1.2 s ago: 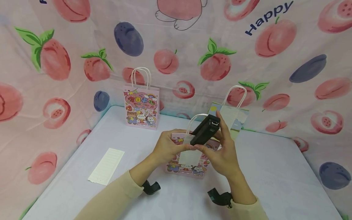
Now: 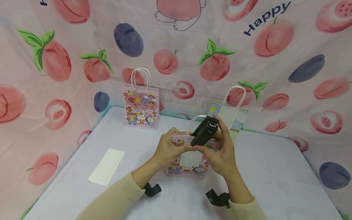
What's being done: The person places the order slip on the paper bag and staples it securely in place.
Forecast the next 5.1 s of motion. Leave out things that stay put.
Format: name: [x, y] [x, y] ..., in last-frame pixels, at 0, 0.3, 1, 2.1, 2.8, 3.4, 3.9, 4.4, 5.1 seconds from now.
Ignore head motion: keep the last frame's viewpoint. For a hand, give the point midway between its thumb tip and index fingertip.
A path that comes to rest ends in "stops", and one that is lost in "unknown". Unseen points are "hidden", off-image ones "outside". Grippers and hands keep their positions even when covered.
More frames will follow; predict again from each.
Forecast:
black stapler: [205, 131] [205, 131] [206, 130] [206, 130] [220, 126] [237, 123] [249, 118] [256, 122] [262, 124]
white order slip: [191, 155] [191, 154] [193, 153] [191, 152] [192, 148] stops
left hand: [195, 142] [195, 142] [196, 141] [195, 139] [192, 137] stops
right hand: [205, 133] [206, 132] [197, 141] [198, 138] [212, 128] [231, 124] [245, 118] [258, 118] [260, 119]

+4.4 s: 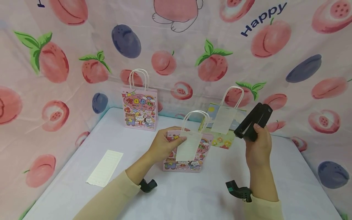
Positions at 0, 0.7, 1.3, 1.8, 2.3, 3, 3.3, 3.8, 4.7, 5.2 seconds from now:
black stapler: [254, 122] [259, 124] [259, 126] [258, 128] [255, 131] [249, 137] [247, 141] [243, 146] [240, 149] [240, 150]
right hand: [256, 118] [258, 119] [260, 121] [258, 124] [256, 127] [251, 134] [249, 137] [246, 143] [243, 146] [242, 147]

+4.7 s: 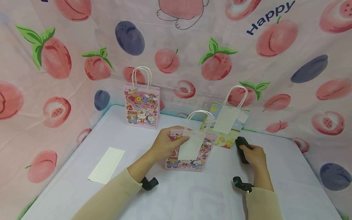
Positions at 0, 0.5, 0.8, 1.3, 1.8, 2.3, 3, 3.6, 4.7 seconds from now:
pink cartoon paper bag: [190, 151] [190, 151] [191, 151] [190, 151] [190, 151] [190, 152] [191, 151] [191, 152] [183, 139]
white order slip: [191, 145] [191, 146] [192, 146] [192, 145] [192, 146] [192, 147] [193, 146] [192, 146] [184, 132]
left hand: [191, 135] [191, 135] [192, 136] [191, 135] [190, 134] [187, 133] [176, 141] [174, 153] [167, 133]
right hand: [245, 146] [244, 147] [246, 144] [251, 133] [248, 125] [225, 134] [212, 150] [204, 152] [198, 139]

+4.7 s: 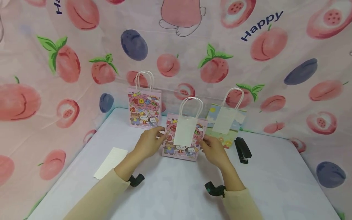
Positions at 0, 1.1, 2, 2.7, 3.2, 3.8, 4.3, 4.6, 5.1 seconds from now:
pink cartoon paper bag: [184, 138] [187, 123] [187, 121] [197, 120] stops
white order slip: [185, 131] [185, 117] [185, 114] [189, 113] stops
left hand: [168, 133] [168, 122] [170, 121] [168, 124] [161, 128] [142, 123] [132, 114] [132, 111] [132, 110]
right hand: [198, 139] [195, 126] [196, 121] [199, 124] [194, 126] [167, 126] [157, 120] [156, 116] [158, 116]

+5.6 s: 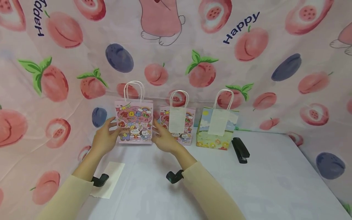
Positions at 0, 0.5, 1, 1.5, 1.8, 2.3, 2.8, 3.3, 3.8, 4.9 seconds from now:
pink cartoon paper bag: [134, 122] [136, 129] [141, 135] [152, 139] [160, 141] [174, 141] [188, 145] [190, 152] [189, 155] [186, 157]
left hand: [119, 122] [120, 129] [125, 136] [134, 140] [142, 142] [156, 141] [170, 141] [173, 148] [172, 142] [172, 143]
right hand: [154, 128] [157, 133] [164, 138] [175, 140] [183, 140] [195, 138] [204, 136] [209, 137] [205, 140] [200, 143]

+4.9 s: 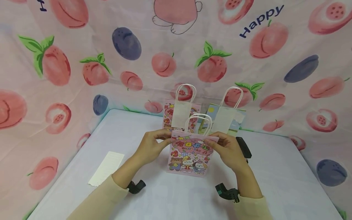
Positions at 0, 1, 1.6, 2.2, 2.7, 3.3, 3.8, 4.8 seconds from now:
left hand: [177, 138] [175, 136] [174, 138] [168, 138] [148, 147] [127, 156] [120, 163] [120, 162]

